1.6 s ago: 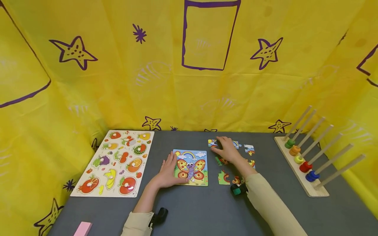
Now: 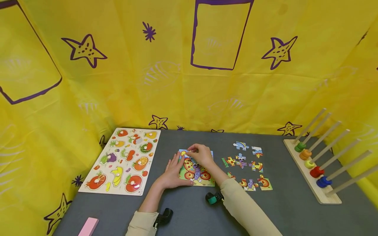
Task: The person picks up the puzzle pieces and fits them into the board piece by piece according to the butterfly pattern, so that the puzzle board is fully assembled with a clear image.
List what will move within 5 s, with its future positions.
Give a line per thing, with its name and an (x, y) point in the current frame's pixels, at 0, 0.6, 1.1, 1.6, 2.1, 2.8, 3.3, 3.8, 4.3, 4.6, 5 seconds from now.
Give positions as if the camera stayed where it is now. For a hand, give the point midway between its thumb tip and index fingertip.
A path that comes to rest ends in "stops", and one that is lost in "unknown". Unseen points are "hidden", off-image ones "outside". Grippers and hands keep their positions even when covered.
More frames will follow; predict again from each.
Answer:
rainbow puzzle piece: (240, 146) (240, 146) (240, 146) (240, 146) (240, 145) (240, 145) (222, 147) (199, 154) (195, 155) stops
right hand: (185, 153) (186, 157) (187, 157) (211, 146) (238, 144) (241, 143) (223, 145) (202, 152) (196, 154) stops

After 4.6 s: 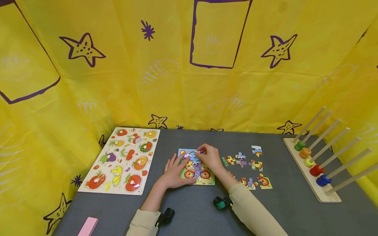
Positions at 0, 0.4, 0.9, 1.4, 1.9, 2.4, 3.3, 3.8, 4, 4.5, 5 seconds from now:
cloud corner puzzle piece: (256, 149) (256, 149) (256, 149) (256, 149) (256, 149) (257, 149) (257, 148) (235, 148) (225, 150) (206, 154) (206, 154)
right hand: (195, 153) (193, 155) (196, 158) (197, 155) (204, 153) (241, 149) (259, 146) (237, 146) (227, 147) (207, 152) (205, 153)

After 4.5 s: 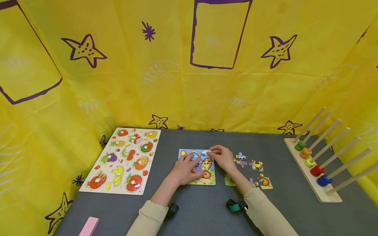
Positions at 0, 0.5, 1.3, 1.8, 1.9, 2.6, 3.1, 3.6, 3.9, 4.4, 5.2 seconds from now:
green and yellow wing puzzle piece: (231, 160) (231, 160) (231, 160) (231, 160) (231, 160) (230, 160) (229, 160) (230, 160) (224, 160) (199, 164) (185, 164)
left hand: (200, 166) (202, 167) (202, 167) (201, 167) (201, 166) (199, 164) (181, 173) unknown
right hand: (207, 152) (206, 153) (206, 154) (204, 157) (204, 158) (212, 155) (230, 160) (231, 161) (226, 159) (199, 161) (185, 164)

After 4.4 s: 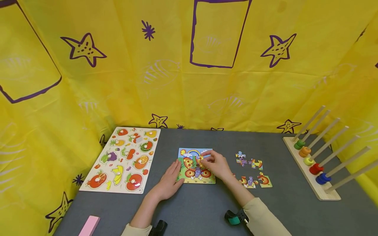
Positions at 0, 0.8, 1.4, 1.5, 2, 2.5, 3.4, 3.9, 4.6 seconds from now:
green and yellow wing puzzle piece: (199, 163) (185, 163) stops
butterfly face puzzle piece: (242, 158) (242, 158) (242, 158) (242, 158) (242, 158) (242, 158) (241, 157) (241, 157) (221, 158)
right hand: (199, 160) (185, 162) (185, 162) (185, 162) (185, 165) (187, 165) (239, 158) (240, 160) (221, 156)

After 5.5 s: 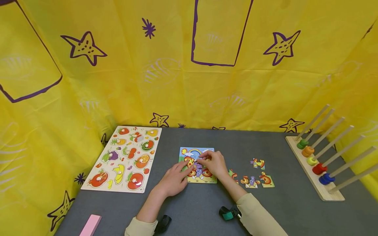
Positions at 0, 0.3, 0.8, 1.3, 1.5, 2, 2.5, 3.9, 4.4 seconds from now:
yellow spotted wing puzzle piece: (258, 163) (258, 163) (258, 163) (258, 163) (258, 163) (258, 163) (258, 162) (228, 161) (209, 163)
right hand: (197, 161) (196, 161) (196, 161) (196, 160) (197, 160) (214, 157) (252, 160) (232, 160) (211, 161)

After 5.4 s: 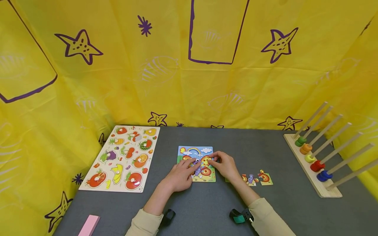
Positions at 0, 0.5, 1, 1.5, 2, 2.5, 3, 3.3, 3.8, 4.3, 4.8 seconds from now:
green grass corner puzzle piece: (227, 180) (227, 180) (227, 180) (227, 180) (230, 177) (206, 171) (184, 173) stops
left hand: (194, 170) (194, 170) (194, 170) (194, 170) (183, 183) stops
right hand: (208, 161) (207, 163) (208, 164) (227, 170) (232, 179) (208, 169) (186, 169) stops

